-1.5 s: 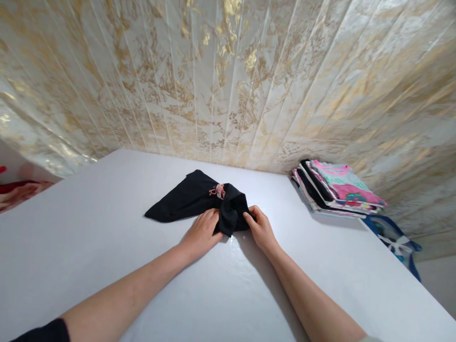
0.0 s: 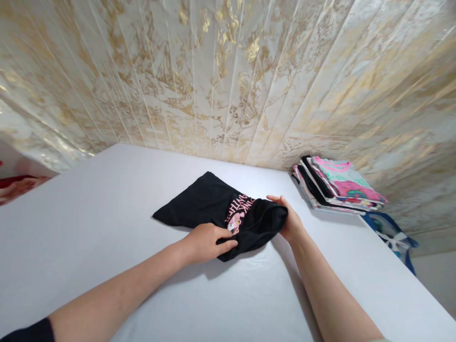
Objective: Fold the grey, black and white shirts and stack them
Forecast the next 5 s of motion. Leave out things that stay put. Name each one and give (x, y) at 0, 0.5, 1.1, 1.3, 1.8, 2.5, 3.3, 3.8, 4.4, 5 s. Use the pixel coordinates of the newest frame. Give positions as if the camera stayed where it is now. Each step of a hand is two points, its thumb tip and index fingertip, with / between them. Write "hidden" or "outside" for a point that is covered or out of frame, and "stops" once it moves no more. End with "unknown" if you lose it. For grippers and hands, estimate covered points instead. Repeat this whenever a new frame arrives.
black Pink Panther T-shirt: (219, 208) (226, 215) (232, 214) (234, 216) (226, 220) (229, 254) (232, 230) (230, 228) stops
left hand: (236, 242)/(227, 251) (237, 246)/(228, 256) (240, 252)/(234, 256) (241, 238)/(239, 245) (208, 213)/(202, 212) (221, 221)/(224, 219) (212, 212)/(204, 222) (195, 198)/(195, 189) (198, 196)/(198, 182) (197, 195)/(198, 193)
right hand: (277, 197)/(268, 199) (251, 241)/(248, 239) (281, 203)/(285, 187) (279, 202)/(278, 191) (241, 230)/(234, 234) (242, 239)/(234, 243) (263, 217)/(259, 214) (256, 220)/(253, 210) (256, 220)/(254, 209) (261, 217)/(259, 209)

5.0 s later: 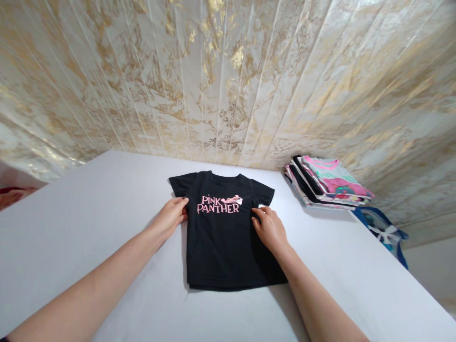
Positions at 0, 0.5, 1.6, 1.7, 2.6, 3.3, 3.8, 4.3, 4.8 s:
left hand: (190, 199)/(192, 197) (185, 221)/(182, 221) (185, 187)/(183, 183) (193, 182)/(196, 178) (204, 179)/(200, 173) (276, 255)/(277, 243) (266, 323)/(277, 285) (261, 322)/(272, 286) (263, 322)/(272, 284)
right hand: (255, 217)/(253, 210) (259, 221)/(252, 212) (254, 208)/(256, 198) (246, 204)/(246, 194) (243, 192)/(247, 183) (264, 198)/(259, 191) (266, 194)/(263, 187) (181, 213)/(178, 199) (198, 199)/(203, 185)

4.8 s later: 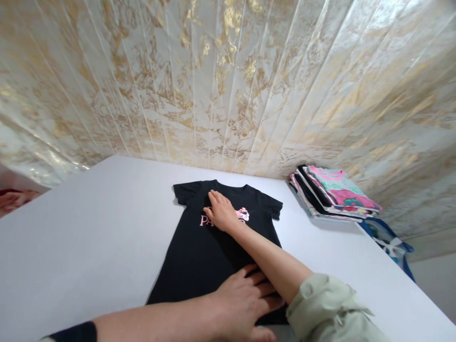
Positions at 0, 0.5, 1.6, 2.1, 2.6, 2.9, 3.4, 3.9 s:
left hand: outside/(286, 304) (274, 296)/(277, 265) (213, 206)/(210, 194) (199, 269)/(206, 242) (194, 276)/(199, 246) (217, 241)/(213, 219) (228, 249)/(226, 226) (228, 249)/(228, 228)
right hand: (204, 208)/(209, 193) (254, 205)/(257, 196) (263, 251)/(265, 231) (268, 255)/(269, 235) (268, 255)/(268, 235) (268, 254)/(268, 235) (269, 253)/(267, 234) (273, 229)/(272, 222)

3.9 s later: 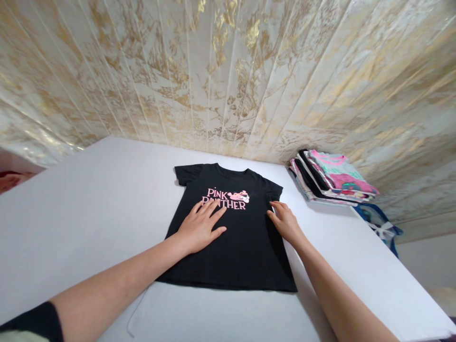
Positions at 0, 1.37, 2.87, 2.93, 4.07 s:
black Pink Panther T-shirt: (227, 224) (264, 174) (211, 210) stops
left hand: (225, 227)/(226, 209) (180, 174)/(192, 177) (177, 176)/(176, 170) (178, 176)/(176, 170) (156, 254)/(160, 251)
right hand: (270, 211)/(269, 204) (215, 159)/(215, 152) (218, 233)/(208, 232) (225, 231)/(215, 228) (241, 205)/(240, 194)

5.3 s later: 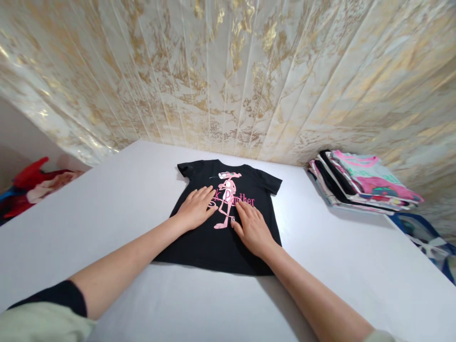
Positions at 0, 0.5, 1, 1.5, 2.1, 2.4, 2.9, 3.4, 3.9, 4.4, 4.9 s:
left hand: (214, 204)/(214, 192) (215, 181)/(214, 176) (215, 178)/(210, 169) (230, 232)/(235, 213) (229, 241)/(235, 218) (231, 230)/(236, 217) (215, 170)/(213, 163) (243, 230)/(249, 217) (223, 269)/(226, 261) (219, 251)/(222, 254) (225, 250)/(226, 246)
right hand: (236, 219)/(238, 202) (233, 224)/(231, 207) (230, 227)/(230, 207) (239, 218)/(243, 201) (242, 183)/(245, 174) (246, 180)/(251, 172) (247, 179)/(251, 172) (247, 179)/(252, 172) (248, 191)/(245, 183) (234, 250)/(231, 247) (236, 238)/(236, 244)

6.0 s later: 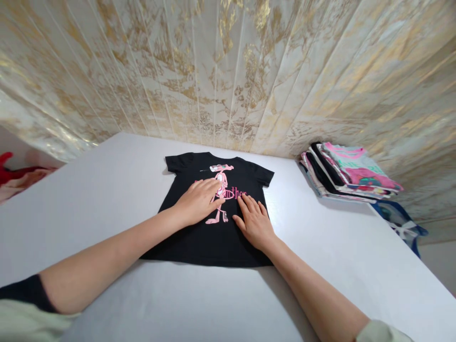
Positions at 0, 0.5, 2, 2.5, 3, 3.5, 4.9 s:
right hand: (234, 215)/(237, 198) (235, 215)/(236, 198) (268, 174)/(270, 174) (262, 171)/(267, 173) (260, 170)/(260, 168) (249, 175)/(246, 171) (249, 201)/(249, 188)

